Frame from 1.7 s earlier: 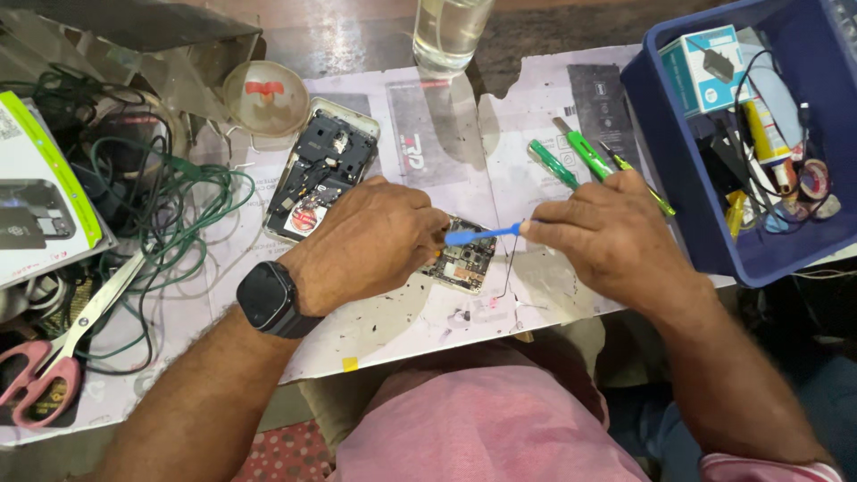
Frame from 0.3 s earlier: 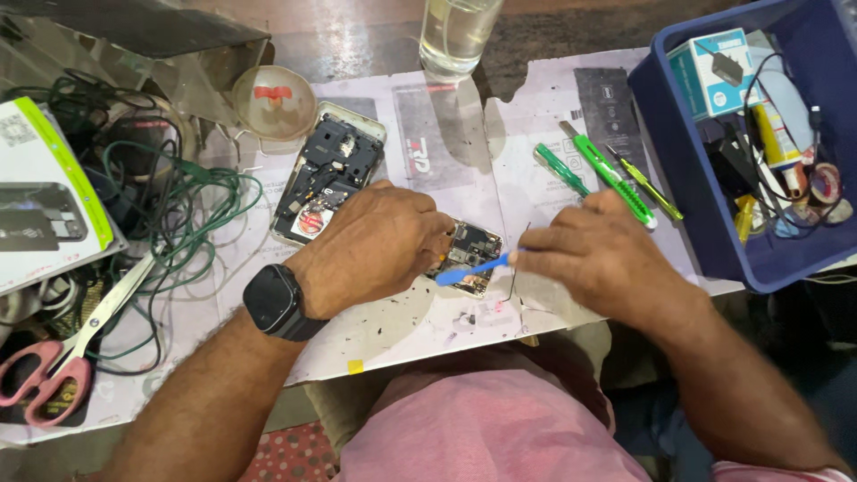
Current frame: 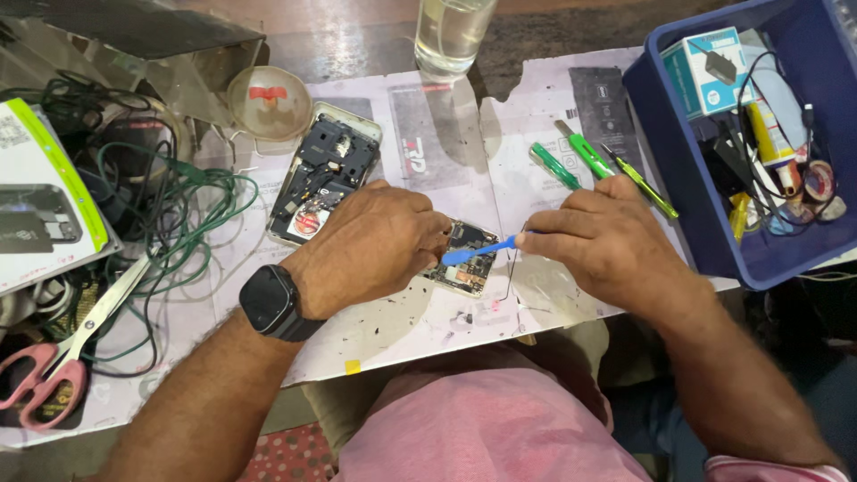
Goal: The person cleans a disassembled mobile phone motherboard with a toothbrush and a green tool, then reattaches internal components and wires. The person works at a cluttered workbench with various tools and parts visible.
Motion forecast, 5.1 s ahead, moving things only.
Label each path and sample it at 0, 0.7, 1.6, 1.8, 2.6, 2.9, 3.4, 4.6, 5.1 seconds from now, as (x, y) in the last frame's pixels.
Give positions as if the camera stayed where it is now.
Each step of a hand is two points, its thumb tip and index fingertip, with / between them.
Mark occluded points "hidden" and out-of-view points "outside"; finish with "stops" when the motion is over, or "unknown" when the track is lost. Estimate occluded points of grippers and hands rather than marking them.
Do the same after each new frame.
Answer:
blue toothbrush: (516, 242) (515, 248) (535, 274) (519, 276) (509, 243) (522, 218) (520, 223) (549, 247) (554, 248)
right hand: (551, 248)/(523, 248) (560, 256)/(526, 252) (569, 283)/(538, 275) (568, 286)/(536, 281) (550, 247)/(522, 248) (554, 227)/(534, 221) (560, 230)/(533, 225) (580, 254)/(562, 250) (586, 256)/(567, 250)

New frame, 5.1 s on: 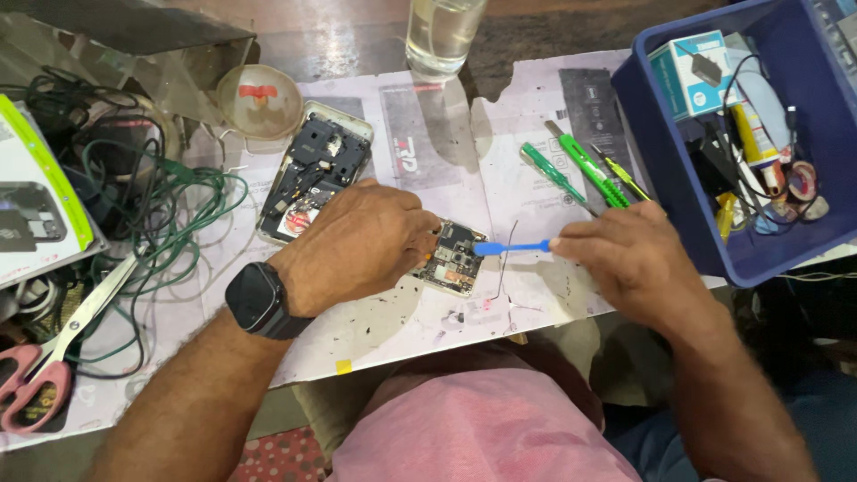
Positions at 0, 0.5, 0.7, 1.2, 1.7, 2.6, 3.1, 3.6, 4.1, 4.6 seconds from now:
blue toothbrush: (548, 246) (533, 261) (529, 257) (490, 265) (519, 229) (545, 171) (532, 160) (544, 158) (567, 158) (572, 178)
left hand: (427, 248)/(426, 240) (422, 246)/(420, 246) (424, 244)/(423, 242) (426, 245)/(420, 244) (430, 242)/(429, 236) (397, 271)/(440, 197) (403, 269)/(437, 206) (409, 245)/(422, 227) (410, 274)/(453, 217) (414, 277)/(446, 205)
right hand: (580, 255)/(561, 249) (566, 270)/(546, 259) (561, 268)/(542, 258) (539, 269)/(503, 265) (552, 239)/(527, 230) (536, 208)/(540, 192) (522, 190)/(518, 164) (530, 169)/(538, 153) (528, 202)/(537, 176) (512, 216)/(525, 184)

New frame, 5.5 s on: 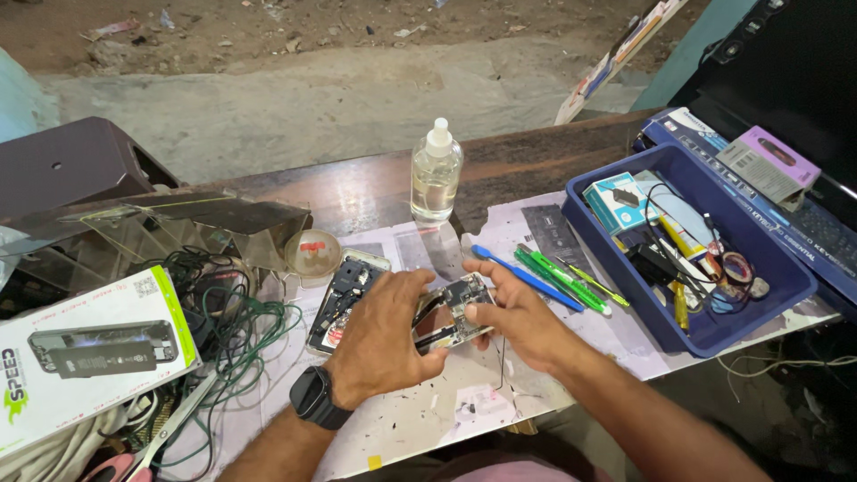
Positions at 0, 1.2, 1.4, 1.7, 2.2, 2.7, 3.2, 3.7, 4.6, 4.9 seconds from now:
opened phone frame with motherboard: (443, 316) (442, 356) (448, 364) (448, 366) (445, 366) (443, 360) (442, 358) (441, 355) stops
left hand: (442, 350)/(429, 272) (431, 335)/(436, 337) (436, 339)/(433, 344) (436, 344)/(432, 348) (434, 342)/(435, 343) (428, 349)/(437, 344) (428, 350)/(430, 343) (428, 346)/(432, 338) stops
right hand: (469, 312)/(460, 269) (450, 334)/(424, 288) (442, 336)/(426, 299) (443, 340)/(425, 307) (440, 340)/(421, 310) (447, 335)/(425, 301) (444, 335)/(421, 300) stops

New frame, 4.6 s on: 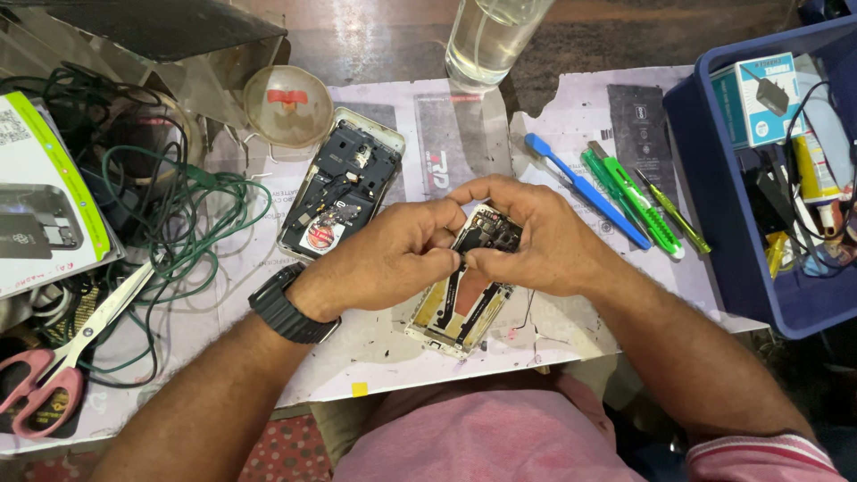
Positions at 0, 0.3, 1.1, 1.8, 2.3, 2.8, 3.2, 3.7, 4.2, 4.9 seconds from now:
opened phone frame with motherboard: (469, 280) (467, 277) (464, 292) (469, 280) (465, 275) (465, 272) (465, 271) (466, 273) (460, 255) (456, 242)
left hand: (456, 259)/(460, 254) (455, 259)/(461, 253) (462, 264)/(471, 256) (457, 260)/(461, 257) (458, 253)/(463, 248) (459, 252)/(455, 250) (458, 250)/(462, 244) (456, 252)/(460, 241) (445, 231)/(456, 216) (432, 218)/(448, 200)
right hand: (477, 260)/(453, 203) (478, 258)/(450, 200) (472, 265)/(447, 215) (479, 258)/(457, 205) (473, 255)/(450, 197) (474, 252)/(450, 196) (472, 250)/(450, 195) (477, 234)/(449, 191) (492, 233)/(465, 182) (485, 247)/(467, 169)

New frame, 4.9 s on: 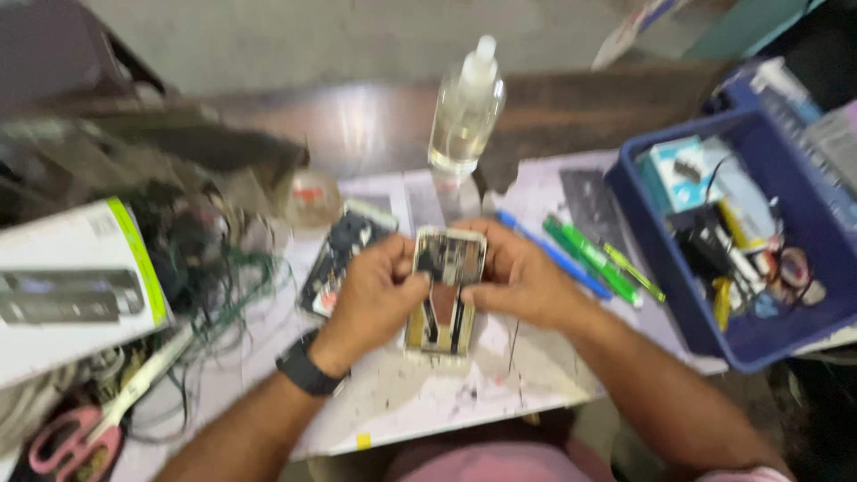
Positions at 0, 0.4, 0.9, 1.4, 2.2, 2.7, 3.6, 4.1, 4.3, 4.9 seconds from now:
left hand: (423, 277)/(435, 262) (430, 280)/(437, 265) (435, 284)/(444, 265) (450, 291)/(446, 256) (445, 286)/(436, 253) (444, 285)/(437, 254) (446, 287)/(423, 261) (449, 288)/(421, 264) (439, 282)/(422, 261) (428, 282)/(427, 264)
right hand: (466, 296)/(448, 236) (468, 295)/(447, 239) (463, 294)/(447, 242) (458, 291)/(442, 241) (458, 290)/(441, 242) stops

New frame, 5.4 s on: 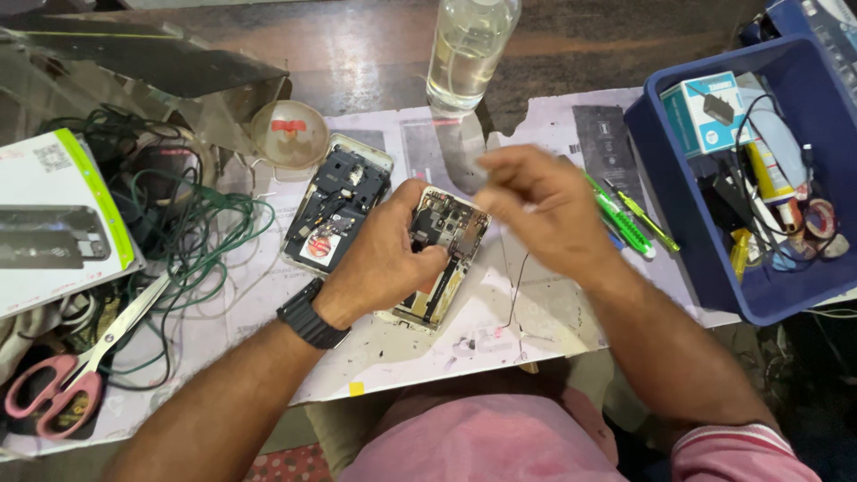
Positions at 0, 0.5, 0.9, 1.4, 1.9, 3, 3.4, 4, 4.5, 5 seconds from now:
right hand: (481, 202)/(478, 165) (500, 188)/(512, 184) (478, 211)/(493, 201) (665, 460)/(686, 445) outside outside (529, 233)/(548, 177) unknown

